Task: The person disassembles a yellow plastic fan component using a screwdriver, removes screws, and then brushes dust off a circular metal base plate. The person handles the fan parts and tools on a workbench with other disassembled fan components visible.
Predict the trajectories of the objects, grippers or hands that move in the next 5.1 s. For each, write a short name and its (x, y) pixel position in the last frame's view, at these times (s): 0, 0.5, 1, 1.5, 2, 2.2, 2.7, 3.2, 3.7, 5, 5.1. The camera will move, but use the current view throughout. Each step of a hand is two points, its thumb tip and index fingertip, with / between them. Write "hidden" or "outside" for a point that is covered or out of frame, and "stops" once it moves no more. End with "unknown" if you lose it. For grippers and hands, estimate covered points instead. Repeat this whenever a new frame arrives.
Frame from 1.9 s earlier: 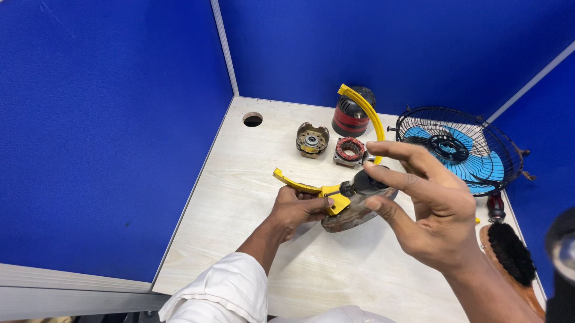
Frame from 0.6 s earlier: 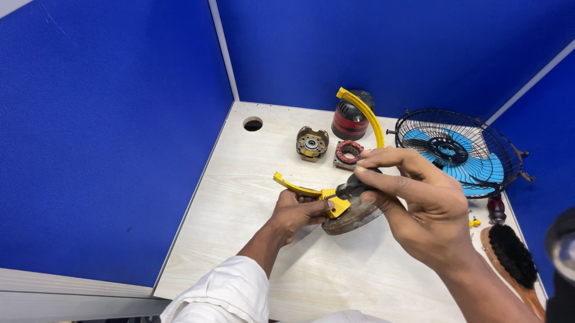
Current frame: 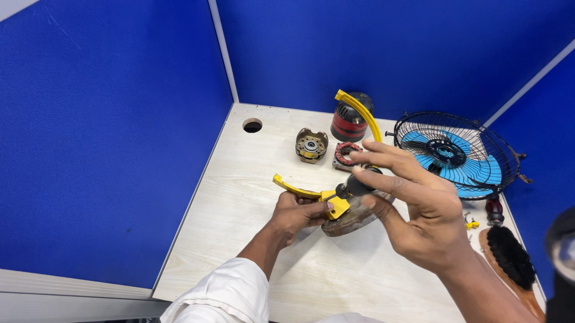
right hand: (362, 201)/(356, 174) (358, 202)/(359, 170) (357, 196)/(355, 167) (369, 194)/(360, 164) (365, 196)/(361, 168) (361, 194)/(356, 166) (374, 187)/(360, 163) (370, 190)/(364, 164) (359, 206)/(358, 174) (354, 195)/(352, 169) (369, 189)/(362, 164)

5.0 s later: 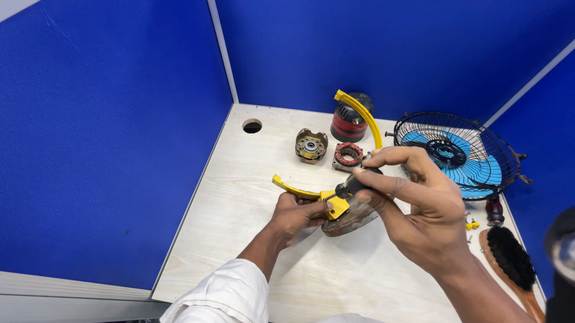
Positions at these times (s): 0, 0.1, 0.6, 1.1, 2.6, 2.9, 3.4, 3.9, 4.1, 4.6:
yellow curved plastic fan bracket: (335, 203) (336, 202) (336, 203) (336, 202) (319, 189) (318, 178) (322, 169) (323, 163) (324, 162) (328, 158)
round rusty metal base plate: (355, 214) (356, 213) (357, 213) (355, 215) (337, 202) (327, 196) (317, 198) stops
black-handled screwdriver: (349, 188) (351, 186) (351, 188) (352, 188) (386, 171) (379, 185) (377, 201) (375, 206) (378, 208) (384, 203)
left hand: (330, 205)/(324, 197) (330, 206)/(324, 198) (330, 206)/(324, 198) (330, 206)/(325, 197) (313, 202)/(297, 192) (310, 198)/(288, 189) (315, 206)/(297, 194) (315, 207)/(299, 196) (312, 208)/(298, 195) (317, 209)/(300, 194)
right hand: (353, 196)/(351, 169) (369, 190)/(361, 164) (368, 194)/(362, 166) (360, 202)/(360, 173) (420, 183)/(429, 173) (408, 202)/(418, 194) (398, 221)/(409, 213) (393, 231)/(404, 226) (397, 232)/(407, 229) (394, 221)/(402, 212)

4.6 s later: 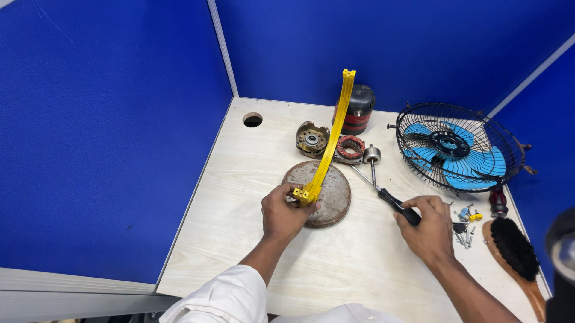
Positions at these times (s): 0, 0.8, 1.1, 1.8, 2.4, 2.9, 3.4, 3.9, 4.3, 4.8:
left hand: (319, 204)/(302, 189) (320, 208)/(322, 195) stops
right hand: (397, 215)/(405, 206) (343, 212)/(340, 204) (343, 213)/(340, 207) (338, 213)/(344, 208) (341, 209)/(346, 205) (343, 207)/(348, 200) (344, 214)/(349, 205) (343, 210)/(350, 204) (344, 213)/(351, 206) (344, 210)/(351, 200)

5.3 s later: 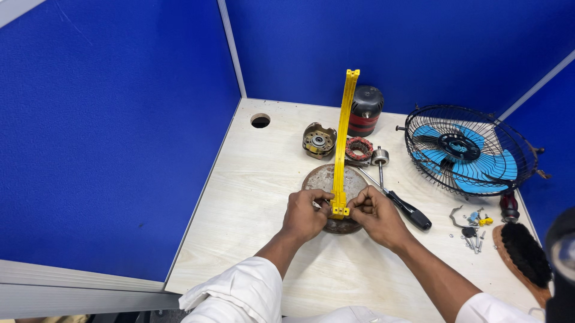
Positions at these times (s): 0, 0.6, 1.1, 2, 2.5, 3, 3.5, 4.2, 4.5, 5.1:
long metal screw: hidden (348, 206) (354, 209) (402, 206) (383, 213) (382, 215) (412, 198) (474, 237) (473, 240) hidden
left hand: (328, 206)/(332, 197) (327, 203)/(331, 195) (328, 206)/(331, 196) (331, 206)/(335, 197) (330, 207)/(334, 198) (329, 208)/(333, 198) (327, 209)/(333, 197) (335, 211)/(333, 184) (344, 215)/(336, 189) (350, 212)/(335, 205)
right hand: (352, 211)/(356, 205) (353, 212)/(348, 206) (364, 213)/(360, 207) (413, 208)/(412, 203) (398, 217)/(402, 210) (388, 223)/(389, 219) (418, 210)/(419, 207) (474, 246)/(478, 247) (471, 248)/(478, 248) (412, 228)/(426, 211)

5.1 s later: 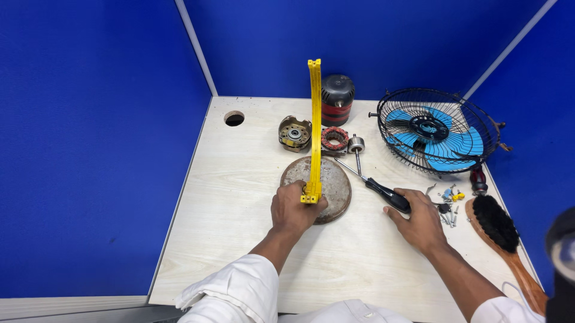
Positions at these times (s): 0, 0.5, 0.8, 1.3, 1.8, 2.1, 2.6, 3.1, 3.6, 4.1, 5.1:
yellow curved plastic fan bracket: (316, 146) (305, 154) stops
black-handled screwdriver: (376, 187) (364, 201) (370, 209) (348, 216) (343, 212) (342, 210) (339, 206) (343, 203) (350, 206) (350, 207) (350, 202)
left hand: (325, 201)/(311, 196) (298, 205)/(288, 193) (295, 205)/(285, 193) (296, 205)/(286, 193) (295, 207)/(284, 191) (293, 207)/(280, 189) (291, 202)/(276, 184) (293, 206)/(276, 192) (301, 210)/(282, 196) stops
right hand: (386, 210)/(398, 192) (387, 210)/(379, 208) (398, 219)/(383, 219) (377, 224)/(364, 222) (370, 214)/(360, 222) (362, 210)/(353, 219) (351, 220)/(347, 203) (368, 207)/(365, 196) (379, 212)/(376, 205) (385, 213)/(380, 209) (379, 205)/(377, 201)

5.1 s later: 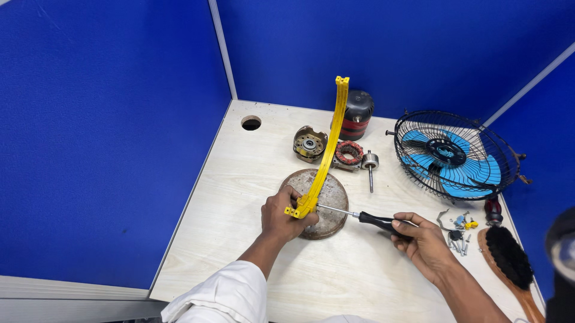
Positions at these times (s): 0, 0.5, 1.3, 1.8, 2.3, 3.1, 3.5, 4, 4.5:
right hand: (396, 225)/(393, 220) (401, 226)/(400, 213) (404, 217)/(388, 223) (399, 228)/(397, 213) (400, 232)/(398, 219) (394, 238)/(398, 228) (389, 234)/(388, 229) stops

